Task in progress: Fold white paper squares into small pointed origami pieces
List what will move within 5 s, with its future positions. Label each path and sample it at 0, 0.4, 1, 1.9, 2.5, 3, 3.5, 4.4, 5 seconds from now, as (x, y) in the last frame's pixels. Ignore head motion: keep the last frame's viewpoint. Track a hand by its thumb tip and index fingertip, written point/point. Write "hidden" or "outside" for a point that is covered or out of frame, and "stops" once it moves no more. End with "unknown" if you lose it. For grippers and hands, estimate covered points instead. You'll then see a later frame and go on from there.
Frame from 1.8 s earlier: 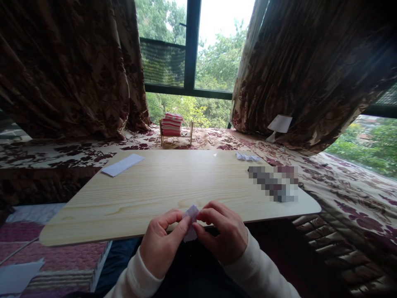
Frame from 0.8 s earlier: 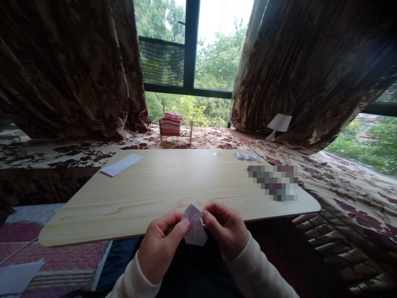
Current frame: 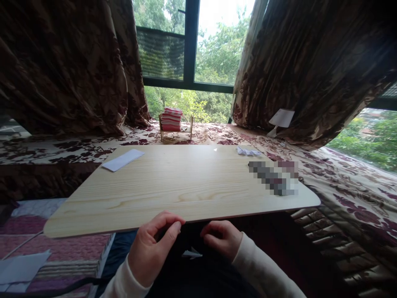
small folded white origami piece: (192, 253) (189, 230) (185, 195) (185, 192) (185, 193) (183, 193) stops
left hand: (182, 223)/(185, 225) (183, 220)/(187, 222) (183, 189)/(185, 191) (183, 191)/(186, 190) (185, 191)/(186, 188) (183, 188)/(184, 190) stops

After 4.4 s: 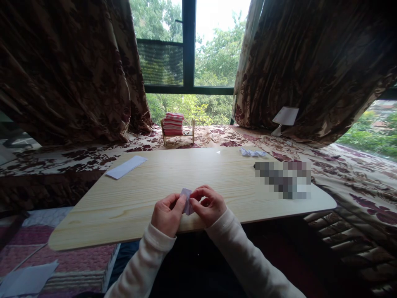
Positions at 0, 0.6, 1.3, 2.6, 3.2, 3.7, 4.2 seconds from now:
left hand: (188, 196)/(190, 200) (187, 197)/(190, 199) (190, 201)/(191, 201) (187, 190)/(188, 190) (181, 181)/(192, 181) stops

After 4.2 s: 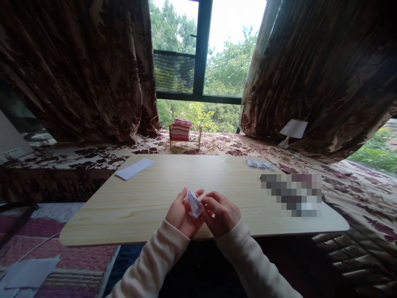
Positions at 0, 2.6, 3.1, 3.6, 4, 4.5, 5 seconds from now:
small folded white origami piece: (194, 204) (256, 148) stops
right hand: (202, 204)/(200, 207) (212, 173)/(209, 177) (202, 178)/(198, 180) (238, 159)/(227, 151) (266, 158)/(255, 154) (264, 162)/(255, 159) (262, 154)/(257, 155)

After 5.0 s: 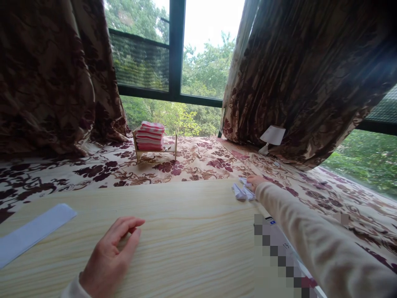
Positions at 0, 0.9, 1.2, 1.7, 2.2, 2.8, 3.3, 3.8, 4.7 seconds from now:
small folded white origami piece: (245, 182) (168, 229) (162, 229) (149, 235) (154, 236) (146, 241) (145, 246) (155, 258) (158, 251)
left hand: (141, 231)/(143, 225) (152, 222)/(157, 216) (161, 229)/(161, 213) (160, 230)/(156, 220) (159, 231)/(157, 221) (162, 235)/(158, 225) (158, 232)/(158, 231) (168, 247)/(170, 244) (169, 240)/(171, 244)
right hand: (252, 182)/(246, 182) (184, 239)/(171, 229) (182, 239)/(169, 228) (175, 255)/(157, 236) (175, 246)/(160, 240) (167, 250)/(156, 243) (170, 246)/(163, 234) (174, 239)/(175, 244) (177, 230)/(180, 238)

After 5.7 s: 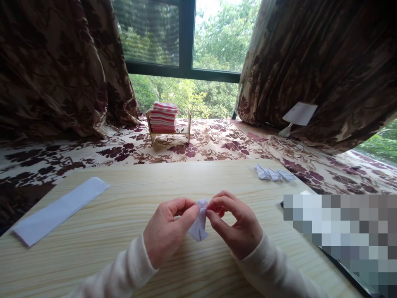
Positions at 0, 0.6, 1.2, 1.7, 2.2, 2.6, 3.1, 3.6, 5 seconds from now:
small folded white origami piece: (199, 221) (197, 219) (198, 228) (197, 226) (194, 207) (192, 202) (199, 206) (203, 230) (204, 216)
left hand: (202, 209)/(205, 215) (202, 210)/(204, 221) (210, 218)/(211, 227) (206, 222)/(211, 233) (196, 201)/(200, 202) (188, 200)/(191, 196) (195, 202)/(194, 201) (192, 207)/(194, 204) (196, 227)/(204, 226)
right hand: (209, 212)/(206, 213) (211, 217)/(202, 217) (209, 215)/(201, 209) (205, 217)/(206, 224) (211, 204)/(210, 202) (204, 210)/(204, 207) (206, 210)/(207, 214) (212, 211)/(210, 210) (219, 228)/(207, 223)

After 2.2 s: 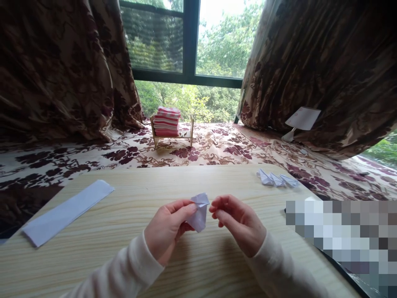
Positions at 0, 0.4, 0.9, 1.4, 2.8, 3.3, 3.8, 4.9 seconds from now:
small folded white origami piece: (198, 212) (197, 207) (203, 211) (208, 235) (209, 221) (208, 219) (204, 214) (203, 208)
left hand: (200, 206)/(204, 207) (193, 205)/(196, 201) (200, 207)/(199, 206) (197, 211)/(198, 209) (200, 232)/(208, 231) (204, 236)/(211, 223) (206, 211)/(208, 222) (203, 215)/(203, 212)
right hand: (216, 209)/(214, 207) (209, 215)/(208, 211) (211, 215)/(211, 219) (216, 216)/(214, 215) (223, 233)/(212, 228) (218, 224)/(211, 211) (218, 226)/(207, 215) (217, 223)/(211, 223)

